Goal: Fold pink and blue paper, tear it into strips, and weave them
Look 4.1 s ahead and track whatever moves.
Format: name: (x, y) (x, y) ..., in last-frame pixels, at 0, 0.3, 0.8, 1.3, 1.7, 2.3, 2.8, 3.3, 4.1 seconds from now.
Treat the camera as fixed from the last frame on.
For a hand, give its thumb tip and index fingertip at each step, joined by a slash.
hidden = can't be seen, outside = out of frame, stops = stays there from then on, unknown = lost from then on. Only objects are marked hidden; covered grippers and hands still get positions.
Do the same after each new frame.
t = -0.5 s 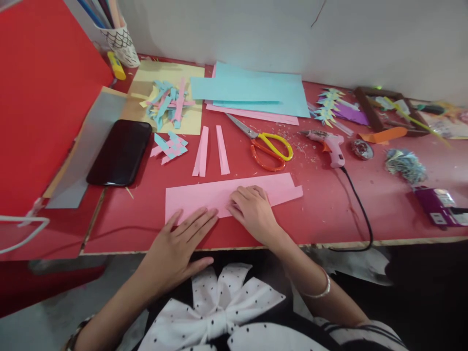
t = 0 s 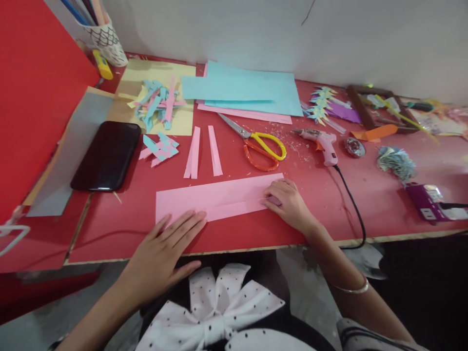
long folded pink paper sheet: (222, 199) (222, 199) (223, 199) (223, 196) (224, 196) (225, 200) (225, 195) (225, 195) (231, 200)
left hand: (201, 261)/(208, 219) (200, 262)/(207, 220) (201, 259)/(208, 220) (268, 246)/(264, 205) (207, 256)/(212, 217) (181, 256)/(179, 217) (208, 251)/(206, 211) (199, 246)/(200, 209) (228, 210)/(220, 212)
right hand: (261, 197)/(266, 202) (270, 194)/(274, 201) (284, 193)/(286, 201) (283, 194)/(285, 201) (283, 194)/(286, 201) (245, 223)/(239, 200) (215, 257)/(213, 212) (281, 220)/(279, 193) (243, 205)/(241, 210)

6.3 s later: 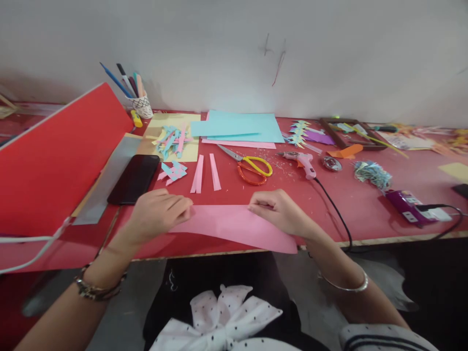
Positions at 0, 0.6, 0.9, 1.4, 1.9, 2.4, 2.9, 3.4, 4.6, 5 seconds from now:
long folded pink paper sheet: (225, 221) (231, 223) (233, 234) (216, 222) (204, 220) (206, 213) (223, 212) (229, 204) (230, 213) (231, 204)
left hand: (190, 203)/(181, 215) (216, 213)/(216, 196) (240, 213)/(225, 222) (208, 206)/(197, 218) (210, 209)/(204, 212) (229, 221)/(226, 228) (196, 215)/(192, 221) (192, 214)/(197, 208) (215, 230)/(217, 230) (218, 224)/(217, 227)
right hand: (247, 207)/(254, 217) (256, 214)/(258, 221) (250, 210)/(250, 218) (279, 206)/(277, 216) (243, 205)/(240, 207) (237, 220)/(239, 226) (254, 211)/(258, 219) (253, 217)/(251, 212) (248, 229)/(245, 230) (232, 227)/(231, 227)

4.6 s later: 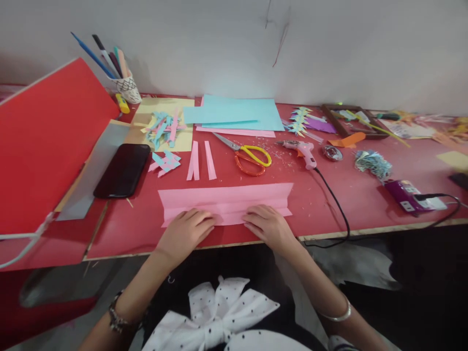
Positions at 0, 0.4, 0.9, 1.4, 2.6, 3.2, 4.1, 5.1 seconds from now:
long folded pink paper sheet: (227, 205) (229, 196) (223, 194) (220, 192) (220, 195) (220, 194) (223, 197) (218, 195)
left hand: (211, 224)/(214, 223) (214, 217)/(213, 220) (196, 219)/(195, 224) (198, 214)/(191, 223) (187, 217)/(176, 226) (173, 222)/(187, 217) (211, 240)/(211, 217) (231, 208)/(225, 214)
right hand: (245, 222)/(242, 222) (229, 220)/(229, 219) (221, 214)/(222, 217) (210, 211)/(216, 217) (213, 210)/(217, 220) (212, 210)/(216, 219) (254, 198)/(258, 207) (261, 209)/(264, 214)

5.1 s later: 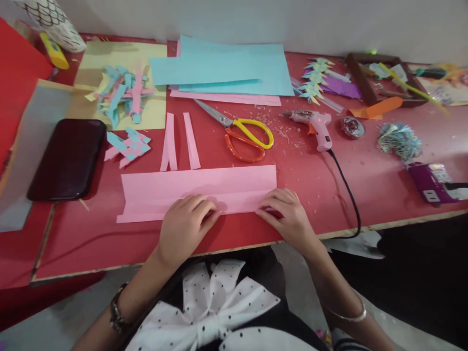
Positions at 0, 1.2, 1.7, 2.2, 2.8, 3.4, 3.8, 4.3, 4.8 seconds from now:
long folded pink paper sheet: (201, 192) (200, 192) (200, 193) (212, 194) (213, 194) (213, 194) (215, 195) (214, 193) (210, 193)
left hand: (218, 209)/(211, 215) (216, 207)/(207, 215) (201, 209)/(189, 217) (207, 215)/(206, 215) (207, 213)/(203, 210) (201, 210)/(191, 213) (179, 215)/(165, 221) (152, 213)/(171, 204) (219, 247)/(220, 219)
right hand: (256, 208)/(260, 213) (263, 200)/(269, 211) (262, 200)/(269, 211) (234, 215)/(236, 210) (222, 208)/(228, 213) (222, 208)/(228, 211) (227, 205)/(235, 211) (226, 205)/(233, 210) (232, 208)/(238, 212)

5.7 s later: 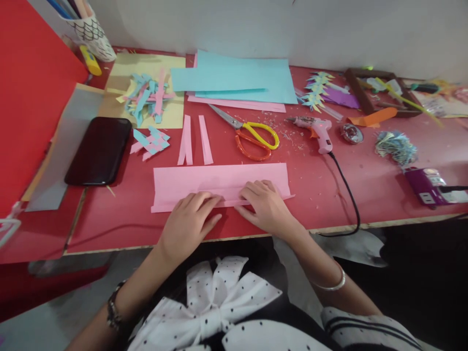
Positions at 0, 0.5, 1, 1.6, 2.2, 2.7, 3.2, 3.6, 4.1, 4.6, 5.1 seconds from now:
left hand: (219, 213)/(222, 198) (218, 202)/(214, 204) (218, 202)/(213, 203) (183, 203)/(177, 208) (164, 210)/(175, 200) (227, 234)/(224, 204) unknown
right hand: (236, 204)/(240, 204) (227, 201)/(232, 204) (227, 199)/(233, 204) (228, 200)/(232, 204) (229, 200)/(231, 203) (229, 201)/(232, 205) (253, 200)/(256, 203) (271, 197)/(274, 203) (271, 195)/(276, 203) (271, 196)/(275, 202) (279, 196)/(282, 202)

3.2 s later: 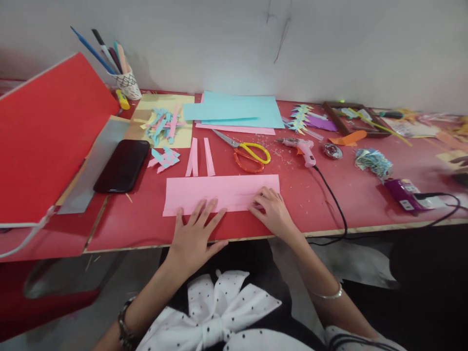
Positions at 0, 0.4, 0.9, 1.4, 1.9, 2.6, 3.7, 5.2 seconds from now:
right hand: (249, 205)/(252, 209) (265, 203)/(268, 209) (265, 202)/(270, 209) (265, 202)/(269, 208) (272, 202)/(275, 207) (286, 201)/(280, 197) (271, 211)/(267, 201) (259, 208)/(268, 208)

